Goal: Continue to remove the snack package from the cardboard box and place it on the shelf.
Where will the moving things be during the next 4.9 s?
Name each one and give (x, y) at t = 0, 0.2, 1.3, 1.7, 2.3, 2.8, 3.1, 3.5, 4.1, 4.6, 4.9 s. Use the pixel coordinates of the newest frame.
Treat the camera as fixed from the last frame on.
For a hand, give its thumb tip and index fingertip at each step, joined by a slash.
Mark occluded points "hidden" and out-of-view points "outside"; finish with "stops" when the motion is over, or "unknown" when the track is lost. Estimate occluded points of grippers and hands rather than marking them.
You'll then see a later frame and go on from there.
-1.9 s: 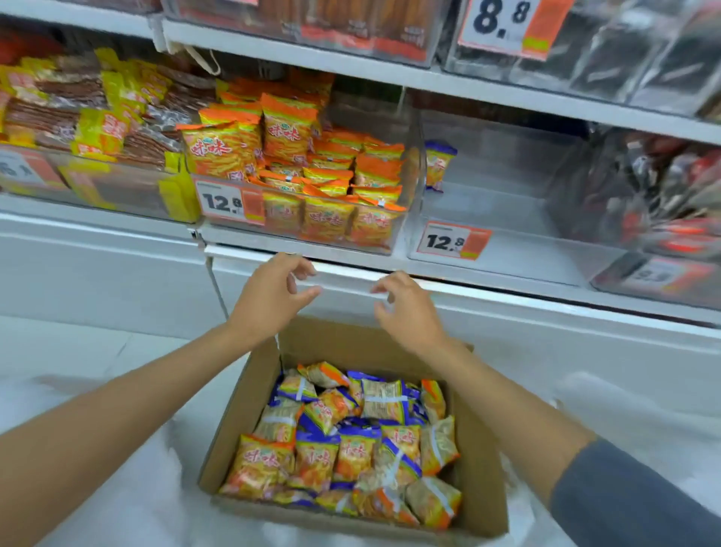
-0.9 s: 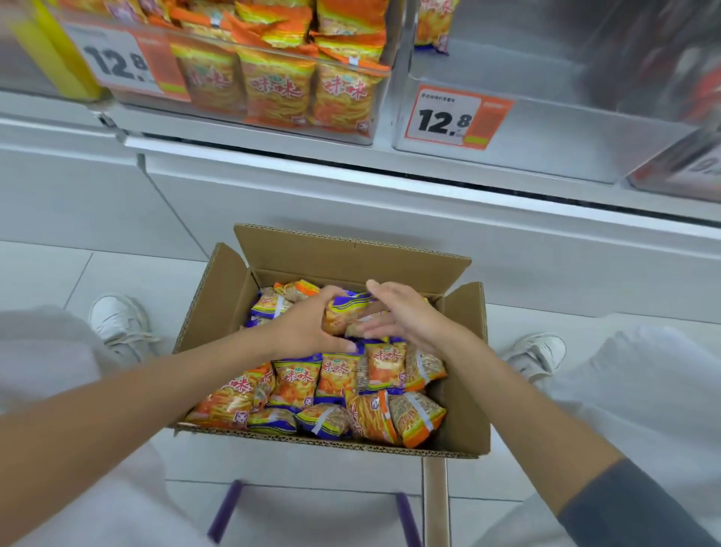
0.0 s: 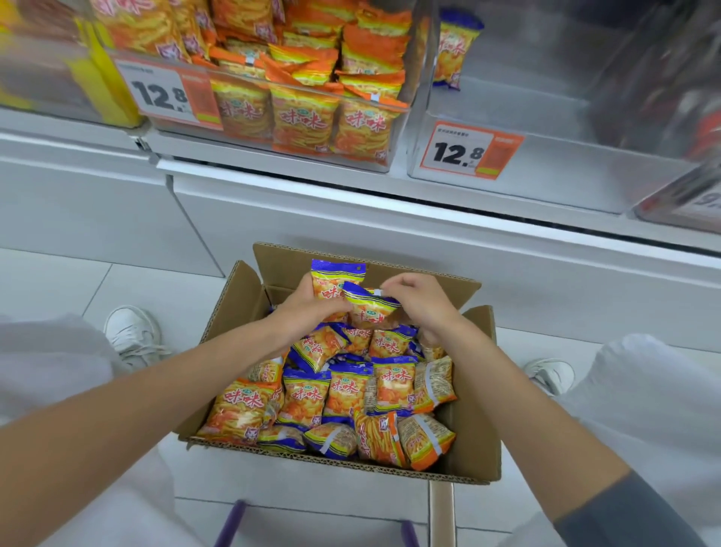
blue-edged yellow snack packet: (335, 286) (329, 286) outside (462, 39) (461, 33) stops
blue-edged yellow snack packet: (372, 308) (368, 304) (526, 44) (453, 83) (449, 71) (453, 66) stops
blue-edged yellow snack packet: hidden hidden (391, 338) (391, 338) (391, 338) (391, 338) (383, 342) (345, 331) (311, 304) (379, 209) (468, 69)
blue-edged yellow snack packet: (347, 395) (347, 395) (347, 395) (347, 395) (347, 395) (347, 395) (347, 395) (347, 395) (357, 352) (416, 213) (521, 58)
left hand: (354, 302)/(336, 282) (361, 311)/(328, 277) (445, 31)/(436, 13) (442, 47)/(437, 16) (447, 44)/(437, 13) (348, 277)/(340, 278) (321, 310)/(317, 310) (339, 349)/(339, 326) (313, 322)/(306, 301) (420, 200)/(414, 202) outside/(471, 47)
right hand: (381, 287)/(375, 290) (377, 282)/(370, 290) (512, 53)/(530, 30) (446, 90)/(455, 75) (459, 83)/(496, 36) (400, 319)/(391, 305) (397, 351)/(389, 323) (355, 342)/(358, 291) (365, 350)/(355, 330) (418, 231)/(432, 177) (501, 94)/(506, 66)

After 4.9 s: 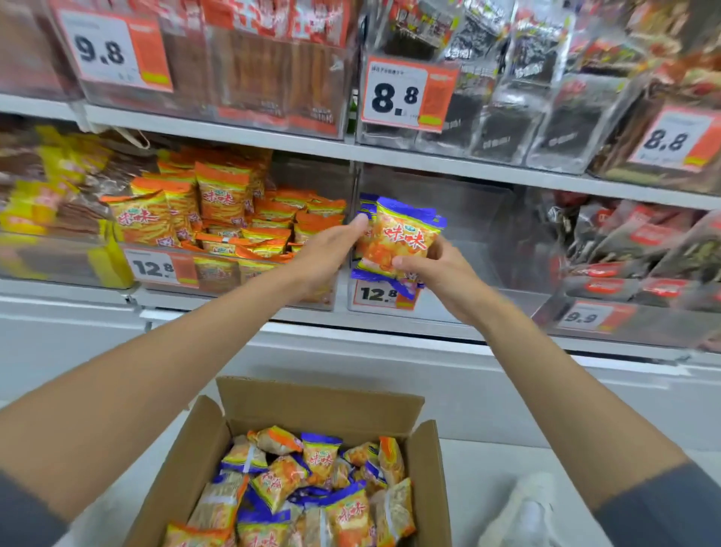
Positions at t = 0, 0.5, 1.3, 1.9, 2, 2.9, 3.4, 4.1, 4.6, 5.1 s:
blue-edged yellow snack packet: (370, 250) (381, 232) stops
blue-edged yellow snack packet: (399, 246) (375, 257) (375, 254) (375, 254) (375, 254) (375, 254) (375, 254) (391, 246) (384, 243) (377, 240)
blue-edged yellow snack packet: (349, 517) (349, 517) (349, 517) (309, 465) (293, 461) (248, 437) (348, 332) (388, 265) (370, 262) (383, 245)
blue-edged yellow snack packet: (264, 532) (264, 532) (264, 532) (264, 532) (264, 532) (271, 528) (385, 336) (459, 249) (402, 260) (379, 263)
left hand: (368, 218)/(372, 235) (356, 242)/(348, 227) (326, 377)/(317, 380) (300, 464)/(289, 436) (294, 464)/(294, 451) (254, 447)/(245, 421) (355, 340)/(360, 323) (384, 266)/(384, 265) (382, 240)/(381, 244) (374, 253)/(379, 250)
right hand: (390, 267)/(399, 244) (372, 278)/(377, 256) (347, 416)/(338, 398) (308, 460)/(311, 443) (300, 443)/(298, 430) (281, 527)/(281, 510) (401, 329)/(398, 311) (469, 256)/(473, 241) (412, 270)/(415, 250) (395, 244)/(390, 246)

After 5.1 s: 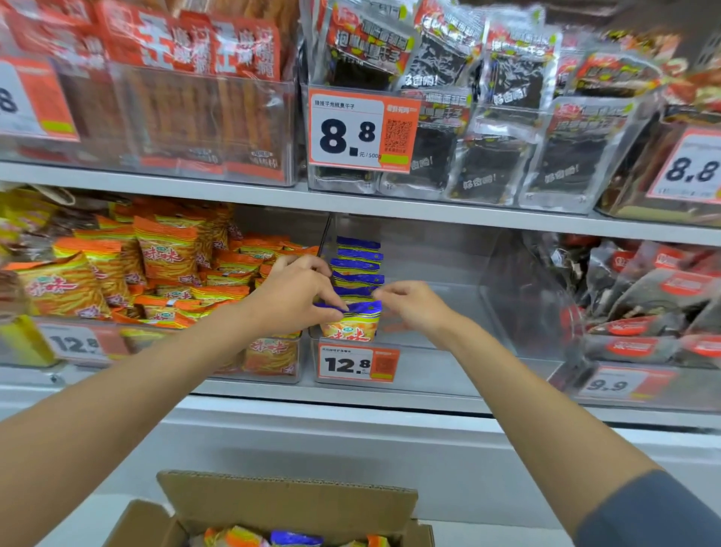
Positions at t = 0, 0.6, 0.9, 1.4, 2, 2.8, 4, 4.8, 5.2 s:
blue-edged yellow snack packet: outside outside outside outside outside outside (217, 545) (382, 314) (424, 241)
blue-edged yellow snack packet: hidden hidden hidden hidden hidden hidden outside (399, 322) (425, 269)
left hand: (345, 313)/(352, 308) (349, 323)/(354, 296) (332, 318)/(326, 260) (330, 318)/(324, 259) outside/(227, 546) outside (221, 534)/(214, 518) (395, 301)/(398, 316) (370, 289)/(362, 295)
right hand: (372, 299)/(367, 301) (357, 325)/(352, 307) (351, 331)/(346, 316) (350, 320)/(358, 288) outside outside (276, 526)/(263, 512) (385, 340)/(398, 312) (415, 270)/(428, 262)

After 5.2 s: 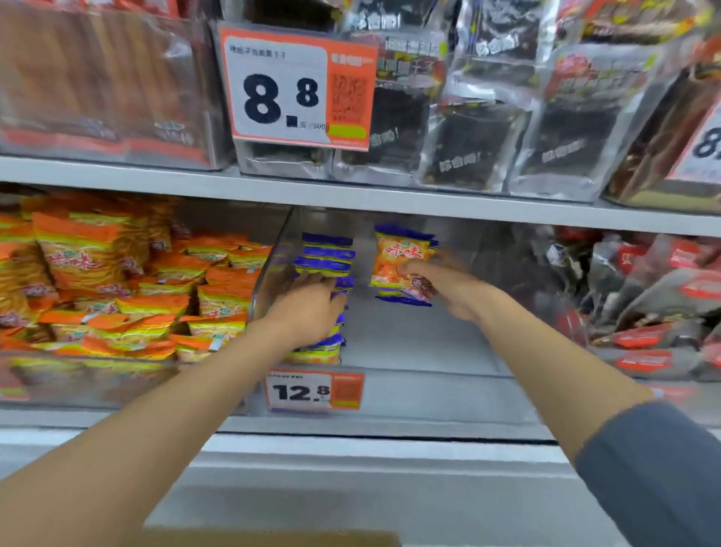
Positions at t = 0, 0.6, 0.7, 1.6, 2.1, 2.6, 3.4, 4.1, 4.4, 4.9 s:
blue-edged yellow snack packet: (401, 237) (378, 247) stops
blue-edged yellow snack packet: (402, 268) (374, 281) stops
orange-edged yellow snack packet: hidden hidden hidden hidden outside outside outside outside outside (8, 251)
orange-edged yellow snack packet: outside outside outside outside outside outside outside outside (28, 370) (50, 295)
left hand: (338, 294)/(330, 300) (349, 298)/(337, 276) (350, 298)/(341, 276) (350, 304)/(350, 293) outside outside outside (124, 508)/(132, 492) outside outside
right hand: (390, 271)/(406, 260) (362, 294)/(385, 259) (367, 295)/(394, 243) (404, 315)/(406, 299) outside outside outside outside/(145, 488) outside/(90, 323) (5, 305)/(117, 232)

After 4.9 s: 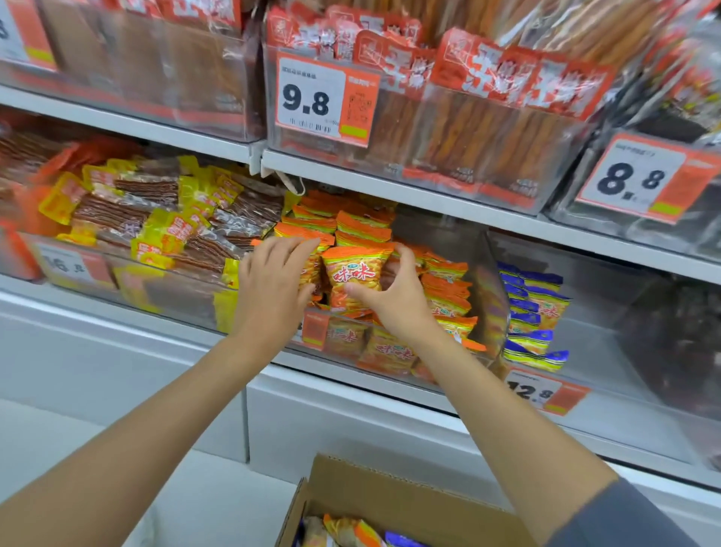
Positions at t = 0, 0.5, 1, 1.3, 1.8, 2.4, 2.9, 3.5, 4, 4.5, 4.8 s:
blue-edged yellow snack packet: (403, 541) (403, 541) (403, 541) (403, 541) (403, 541) (403, 541) (403, 541) (403, 541) outside outside outside
left hand: (308, 288)/(313, 242) (310, 287)/(316, 243) (332, 283)/(331, 245) (336, 274)/(327, 248) (332, 284)/(322, 260) (332, 286)/(324, 261) (371, 337)/(365, 317) outside outside/(377, 538) outside outside
right hand: (344, 281)/(396, 239) (338, 285)/(367, 250) (344, 281)/(370, 237) (358, 269)/(371, 242) (375, 252)/(376, 254) (350, 280)/(364, 252) (405, 352)/(401, 329) outside/(440, 543) outside outside outside

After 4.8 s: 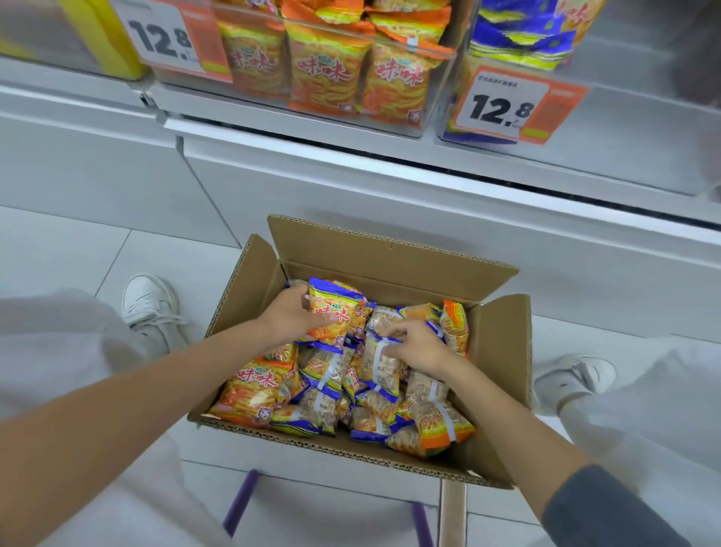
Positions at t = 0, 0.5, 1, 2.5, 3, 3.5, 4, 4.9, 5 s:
blue-edged yellow snack packet: (333, 311) (361, 273) (355, 263) outside outside (561, 1) outside (568, 7) (569, 6)
blue-edged yellow snack packet: (381, 364) (396, 285) (391, 263) outside (593, 28) (581, 33) (588, 28) (592, 29) (585, 36)
left hand: (336, 317)/(329, 304) (376, 274)/(371, 267) (385, 258)/(372, 253) outside (549, 24)/outside stops
right hand: (383, 351)/(379, 340) (401, 303)/(408, 239) (386, 288)/(420, 216) outside (553, 60)/outside (554, 61)/outside (544, 69)/outside (575, 53)/(589, 9) (569, 54)/(587, 8)

